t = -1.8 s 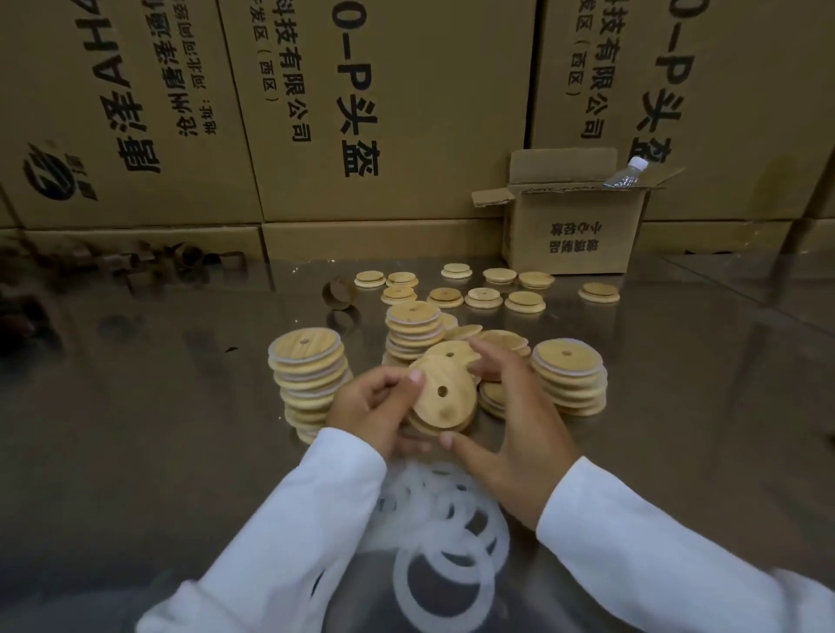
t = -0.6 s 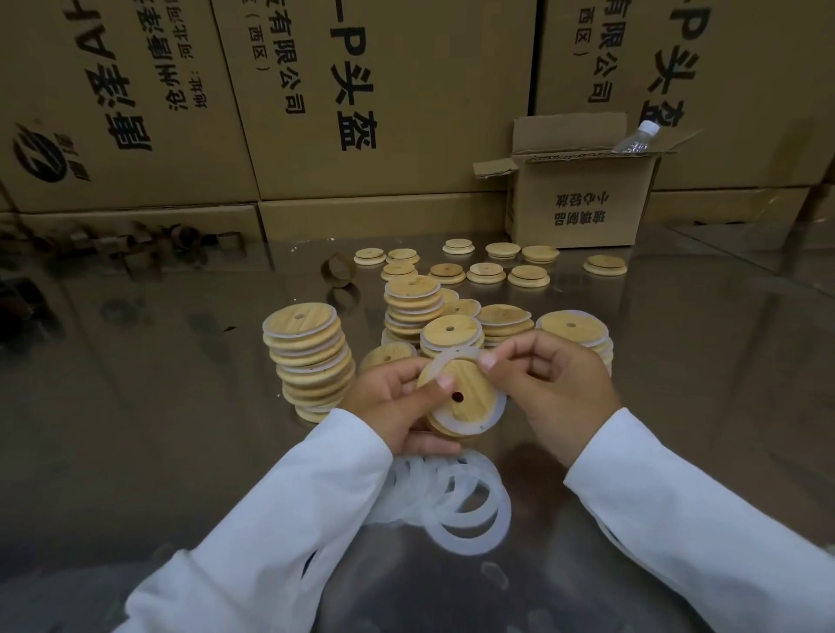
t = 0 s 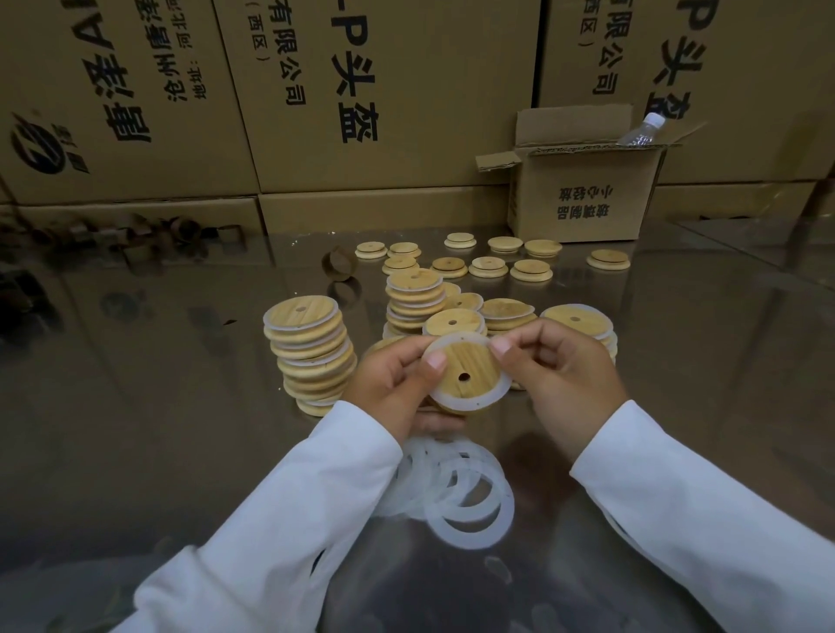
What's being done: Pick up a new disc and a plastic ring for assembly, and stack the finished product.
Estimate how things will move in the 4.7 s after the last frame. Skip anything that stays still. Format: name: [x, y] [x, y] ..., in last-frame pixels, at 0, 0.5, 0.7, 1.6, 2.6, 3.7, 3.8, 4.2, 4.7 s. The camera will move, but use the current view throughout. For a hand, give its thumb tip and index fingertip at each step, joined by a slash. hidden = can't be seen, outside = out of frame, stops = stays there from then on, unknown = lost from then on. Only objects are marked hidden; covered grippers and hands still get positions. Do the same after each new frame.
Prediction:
round bamboo lid with hole: [465, 376] [453, 352] [465, 364] [442, 367] [434, 375] [451, 391] [447, 383] [451, 390] [445, 384]
translucent white plastic ring: [466, 372] [453, 347] [464, 362] [442, 367] [436, 375] [452, 391] [447, 383] [451, 390] [445, 384]
left hand: [444, 356]/[465, 344] [431, 340]/[447, 329] [462, 377]/[458, 335] [453, 372]/[438, 339] [434, 360]/[437, 348] [446, 371]/[453, 364] [442, 368]/[447, 362] [449, 375]/[449, 364] [441, 366]/[443, 358]
right hand: [488, 340]/[488, 346] [483, 342]/[488, 346] [494, 341]/[494, 347] [470, 353]/[476, 359] [468, 364]/[474, 368] [486, 362]/[488, 369] [476, 358]/[482, 364] [485, 363]/[488, 369] [471, 361]/[477, 371]

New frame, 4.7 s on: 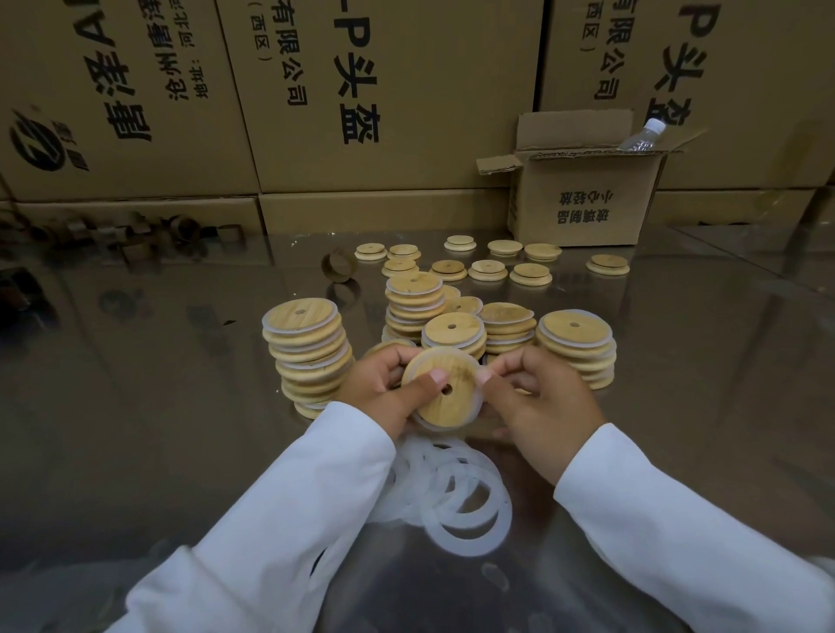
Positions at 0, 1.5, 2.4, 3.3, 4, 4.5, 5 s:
round bamboo lid with hole: [444, 389] [439, 377] [435, 374] [439, 377] [440, 381] [439, 378] [436, 373]
left hand: [440, 371]/[443, 362] [432, 360]/[441, 351] [429, 359]/[432, 347] [441, 361]/[436, 350] [430, 362]/[437, 354] [430, 362]/[439, 355] [426, 357]/[443, 351]
right hand: [471, 366]/[476, 376] [478, 358]/[476, 377] [470, 374]/[470, 379] [473, 379]/[472, 381] [473, 378]/[476, 379] [470, 380]/[470, 377] [467, 365]/[456, 366]

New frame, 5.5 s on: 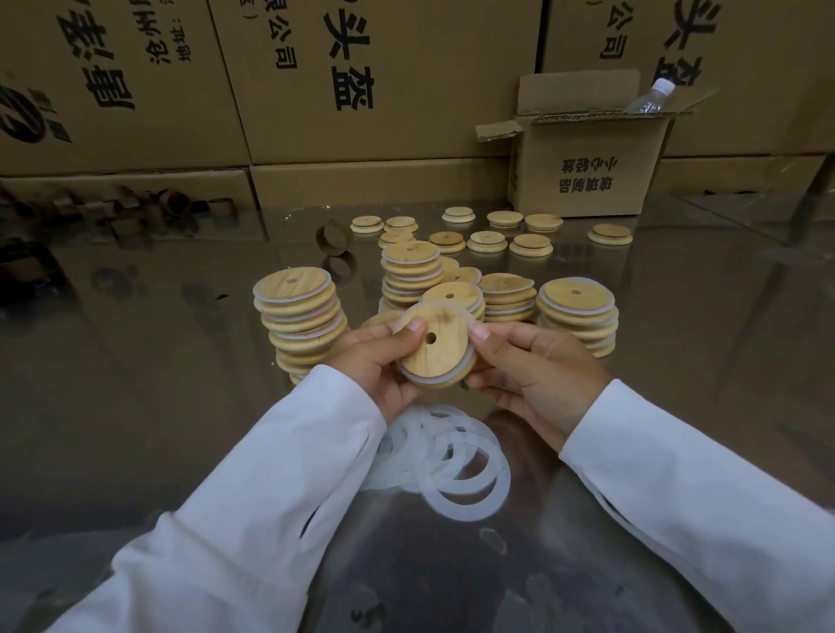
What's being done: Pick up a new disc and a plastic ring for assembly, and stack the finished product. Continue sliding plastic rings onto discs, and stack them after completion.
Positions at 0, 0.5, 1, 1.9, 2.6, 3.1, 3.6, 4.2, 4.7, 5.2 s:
round bamboo lid with hole: [432, 342] [490, 367] [475, 366] [459, 342] stops
translucent white plastic ring: [434, 345] [490, 367] [475, 364] [457, 345] [457, 345] [457, 345] [457, 345] [457, 345] [457, 345] hidden
round bamboo lid with hole: [531, 244] [531, 244] [531, 244] [531, 244] [525, 244] [538, 228] [457, 333] [416, 324] [422, 325] [428, 330]
translucent white plastic ring: [465, 478] [465, 478] [465, 478] [465, 478] [465, 478] [465, 478] [465, 478] [465, 478] [474, 464] [458, 395]
left hand: [424, 325]/[444, 321] [411, 309]/[419, 299] [402, 301]/[416, 295] [417, 320]/[430, 310] [443, 360]/[448, 353] [445, 338]/[445, 338] [406, 286]/[449, 314] [395, 298]/[410, 304] [401, 298]/[414, 307] [406, 300]/[427, 302]
right hand: [461, 331]/[453, 335] [498, 338]/[495, 315] [454, 370]/[482, 323] [494, 167]/[509, 165] [516, 248]/[522, 238] [526, 233]/[541, 208] [445, 372]/[446, 301] [446, 435]/[454, 430] [450, 420]/[440, 414] [465, 365]/[467, 366]

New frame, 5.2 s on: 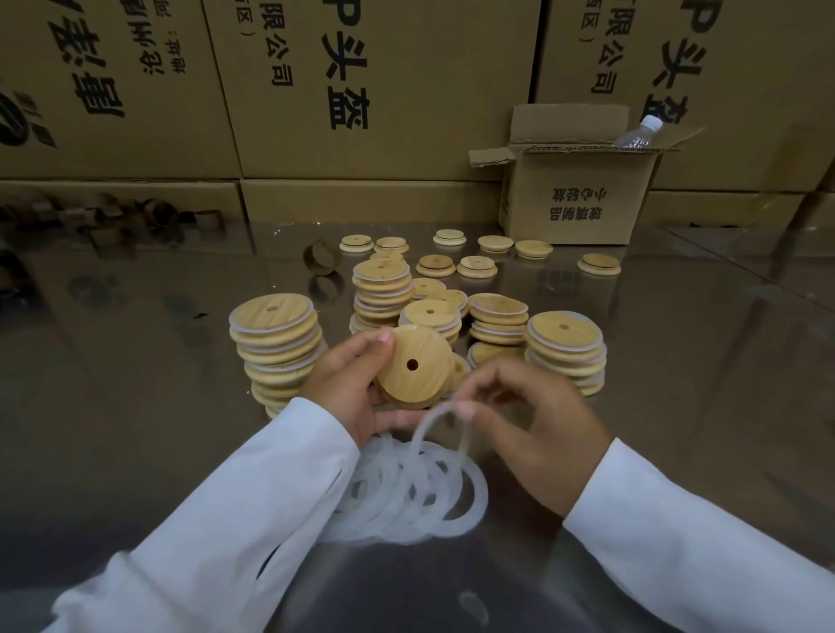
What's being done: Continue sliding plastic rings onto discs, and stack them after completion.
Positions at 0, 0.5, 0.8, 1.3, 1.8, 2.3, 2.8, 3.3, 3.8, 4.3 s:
round bamboo lid with hole: [414, 365] [444, 387] [449, 386] [448, 380] [440, 372] [447, 371] [452, 375] [448, 393] [453, 385] [446, 385]
translucent white plastic ring: [441, 444] [447, 381] [450, 378] [450, 374] [443, 368] [447, 366] [451, 369] [446, 390] [454, 384] [447, 381]
left hand: [391, 333]/[413, 335] [439, 376]/[454, 358] [433, 370]/[455, 351] [431, 360]/[452, 353] [419, 349]/[442, 345] [426, 351]/[447, 343] [445, 369]/[450, 348] [439, 374]/[445, 363] [444, 368]/[450, 352] [435, 366]/[443, 349]
right hand: [450, 405]/[452, 410] [474, 361]/[477, 356] [483, 360]/[479, 366] [482, 361]/[481, 369] [477, 356]/[476, 365] [480, 355]/[481, 354] [479, 359]/[485, 360] [476, 367]/[476, 373] [490, 358]/[485, 373] [481, 359]/[480, 373]

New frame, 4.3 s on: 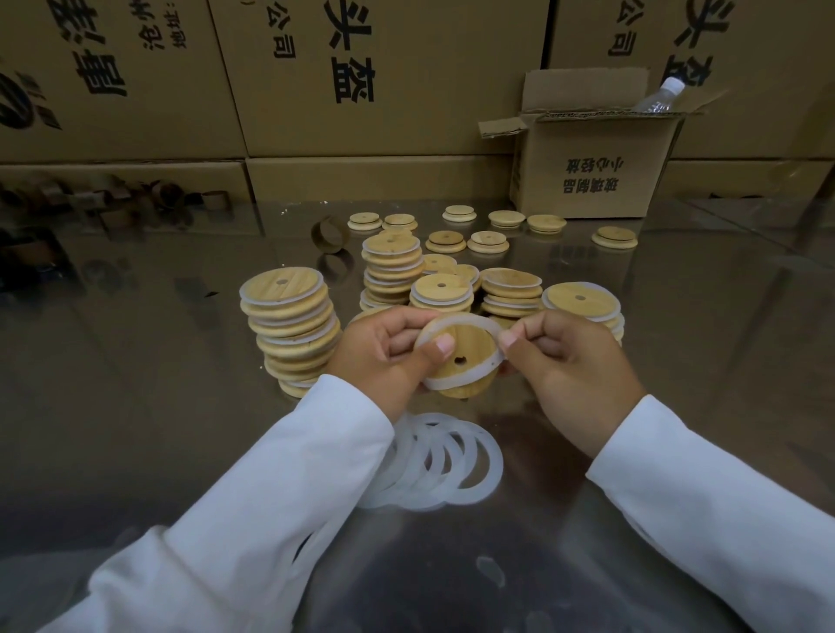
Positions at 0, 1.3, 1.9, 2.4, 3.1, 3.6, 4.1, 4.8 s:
translucent white plastic ring: [461, 351] [467, 362] [459, 358] [445, 358] [463, 369] [472, 362] [469, 361] [453, 357]
left hand: [448, 338]/[456, 320] [466, 347]/[468, 322] [452, 337]/[465, 316] [450, 322]/[471, 315] [461, 347]/[465, 335] [468, 343]/[475, 325] [460, 335]/[473, 321] [460, 316]/[466, 322]
right hand: [495, 330]/[494, 344] [499, 341]/[499, 352] [491, 333]/[490, 348] [477, 340]/[477, 349] [470, 345]/[478, 328] [503, 323]/[503, 335] [500, 322]/[497, 334] [466, 338]/[484, 331]

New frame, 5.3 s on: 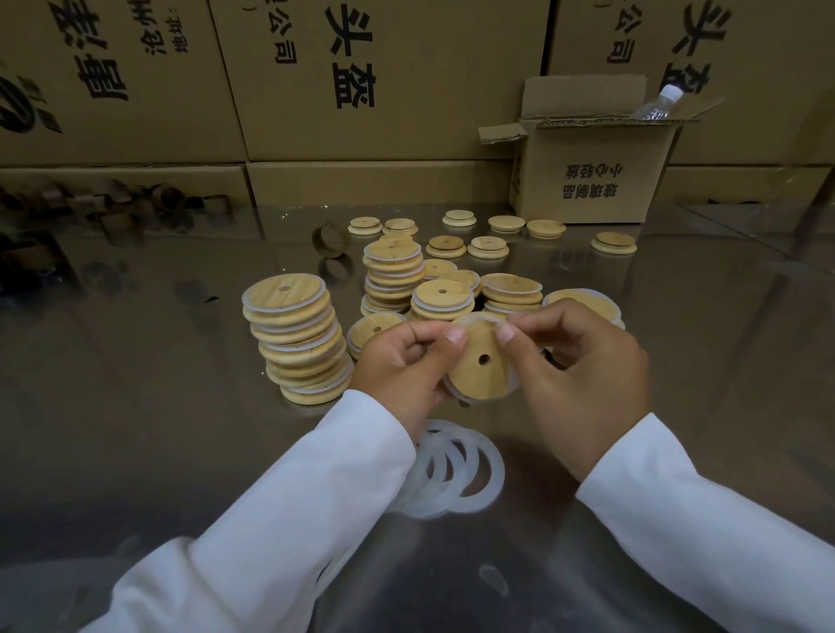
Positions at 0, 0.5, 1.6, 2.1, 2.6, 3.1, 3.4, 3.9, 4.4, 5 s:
round bamboo lid with hole: [481, 358] [464, 358] [463, 355] [456, 354] [458, 358] [461, 357] [461, 355] [454, 349] [451, 348] [449, 345]
translucent white plastic ring: [481, 358] [467, 359] [467, 355] [459, 354] [463, 357] [464, 357] [464, 355] [457, 352] stops
left hand: [460, 331]/[471, 330] [447, 326]/[460, 323] [442, 327]/[453, 320] [432, 334]/[445, 325] [438, 328]/[446, 325] [447, 332]/[448, 325] [442, 330]/[445, 326] [430, 326]/[437, 323] [425, 327]/[435, 325] [423, 323]/[443, 325]
right hand: [498, 322]/[499, 327] [494, 333]/[497, 336] [506, 331]/[504, 348] [490, 346]/[489, 350] [495, 349]/[495, 360] [496, 345]/[498, 355] [485, 348]/[496, 346] [487, 367]/[486, 392] [485, 363]/[482, 385] [475, 352]/[486, 368]

